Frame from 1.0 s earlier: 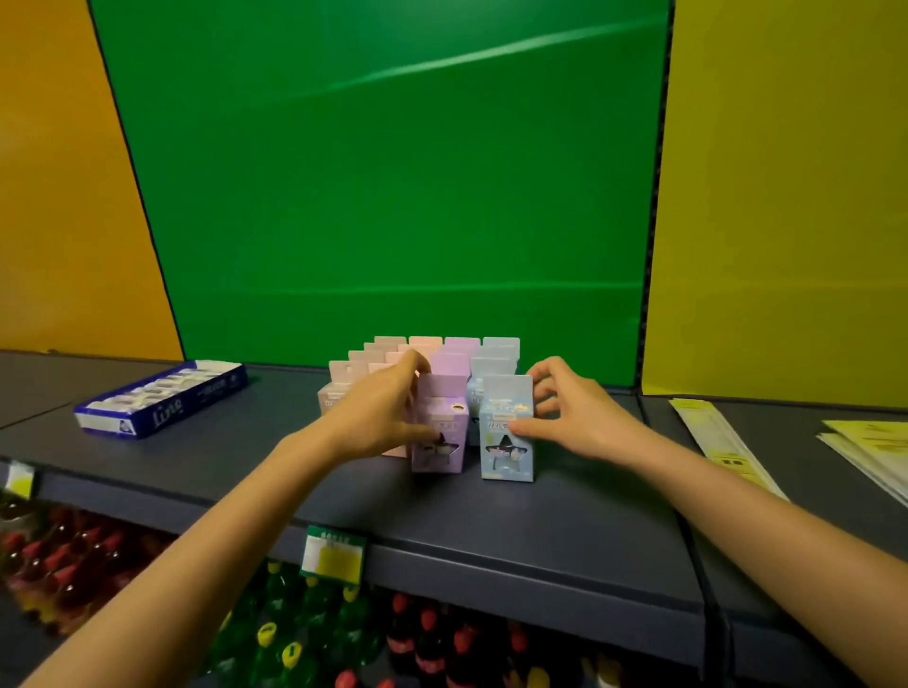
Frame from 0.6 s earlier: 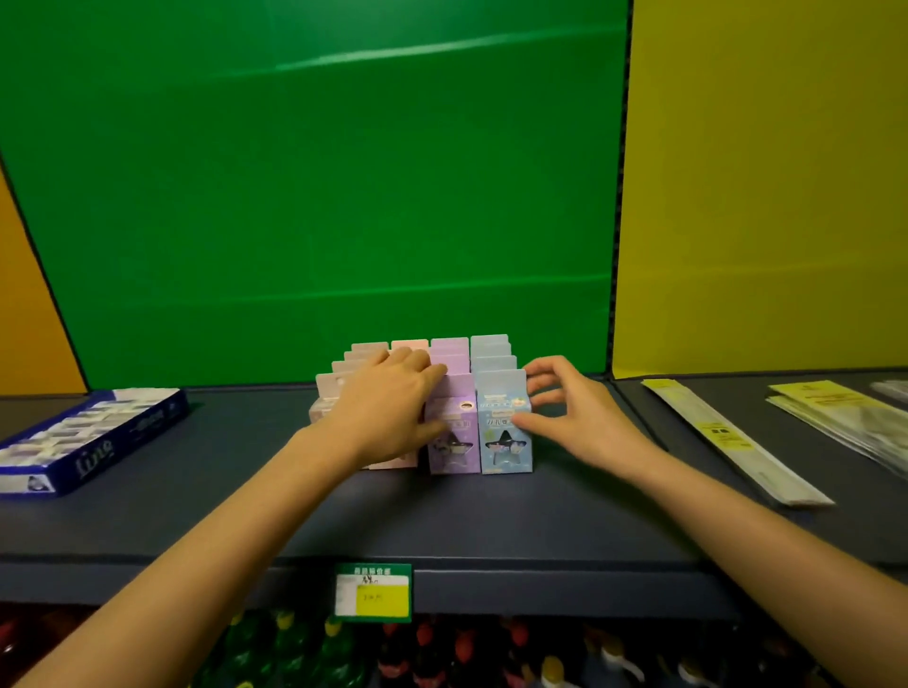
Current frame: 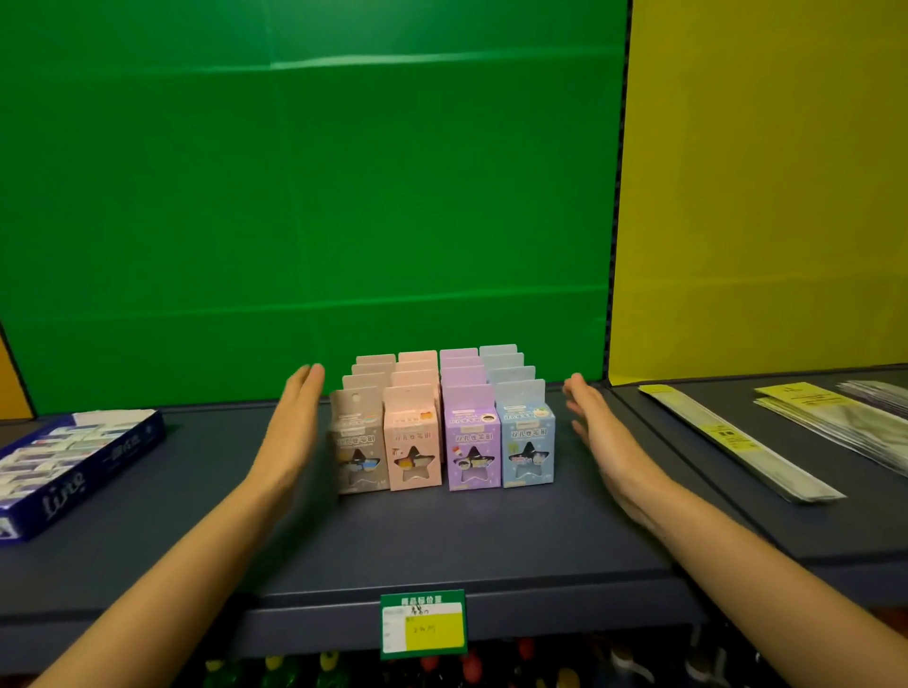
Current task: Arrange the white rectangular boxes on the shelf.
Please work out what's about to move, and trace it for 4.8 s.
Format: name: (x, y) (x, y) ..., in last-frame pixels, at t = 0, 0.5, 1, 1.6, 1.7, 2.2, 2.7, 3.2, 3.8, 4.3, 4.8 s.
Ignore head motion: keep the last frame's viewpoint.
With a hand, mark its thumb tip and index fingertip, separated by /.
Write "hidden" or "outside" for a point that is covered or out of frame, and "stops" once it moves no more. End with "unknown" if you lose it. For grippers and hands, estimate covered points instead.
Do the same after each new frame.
stack of long packaged rulers: (732, 438) (732, 438) (732, 438) (732, 438) (732, 438) (732, 438) (729, 440) (740, 439) (708, 434) stops
stack of packaged set squares: (843, 421) (843, 421) (843, 421) (843, 421) (843, 421) (843, 421) (843, 421) (843, 421) (843, 421) (855, 432) (886, 431)
left hand: (322, 367)/(314, 358) (341, 379)/(385, 399) (334, 367)/(385, 390) (303, 332)/(318, 331) (346, 320)/(363, 325) (687, 424)/(674, 413) (724, 409)/(697, 418) (774, 432)/(730, 412) (839, 417)/(788, 404) (864, 405)/(796, 399) (906, 436)/(871, 429)
right hand: (566, 375)/(559, 371) (548, 369)/(502, 387) (544, 357)/(503, 378) (615, 375)/(596, 366) (665, 368)/(643, 358) (769, 408)/(748, 400) (733, 407)/(707, 395) (772, 415)/(731, 415) (889, 384)/(867, 372) (879, 394)/(841, 403) outside/(872, 413)

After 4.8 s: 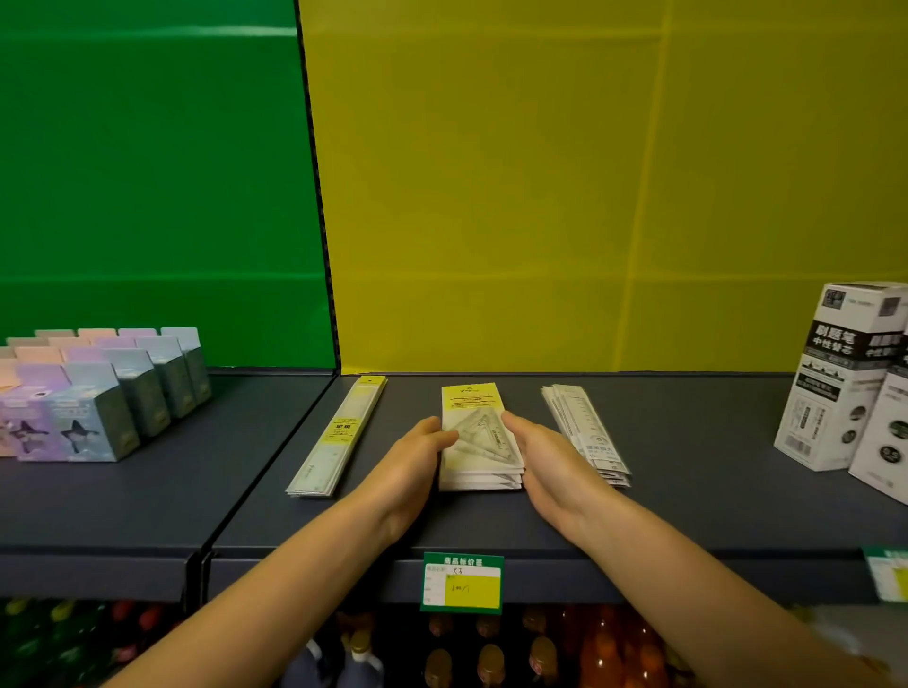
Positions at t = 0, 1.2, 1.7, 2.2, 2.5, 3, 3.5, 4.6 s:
tall white pen refill box: (837, 376) (837, 376) (837, 376) (837, 376) (837, 376) (822, 375) (859, 399) (799, 386)
tall white pen refill box: (887, 423) (887, 423) (887, 423) (887, 423) (887, 423) (887, 423) (887, 423) (820, 385)
left hand: (455, 442)/(463, 433) (567, 404)/(588, 404) (582, 413)/(591, 418) (640, 400)/(622, 376) (803, 435)/(749, 382) (865, 421)/(806, 379) (888, 451)/(847, 398) (826, 433)/(811, 388)
right hand: (493, 416)/(471, 418) (597, 385)/(572, 393) (616, 396)/(567, 413) (710, 426)/(679, 398) outside outside outside outside/(884, 363)

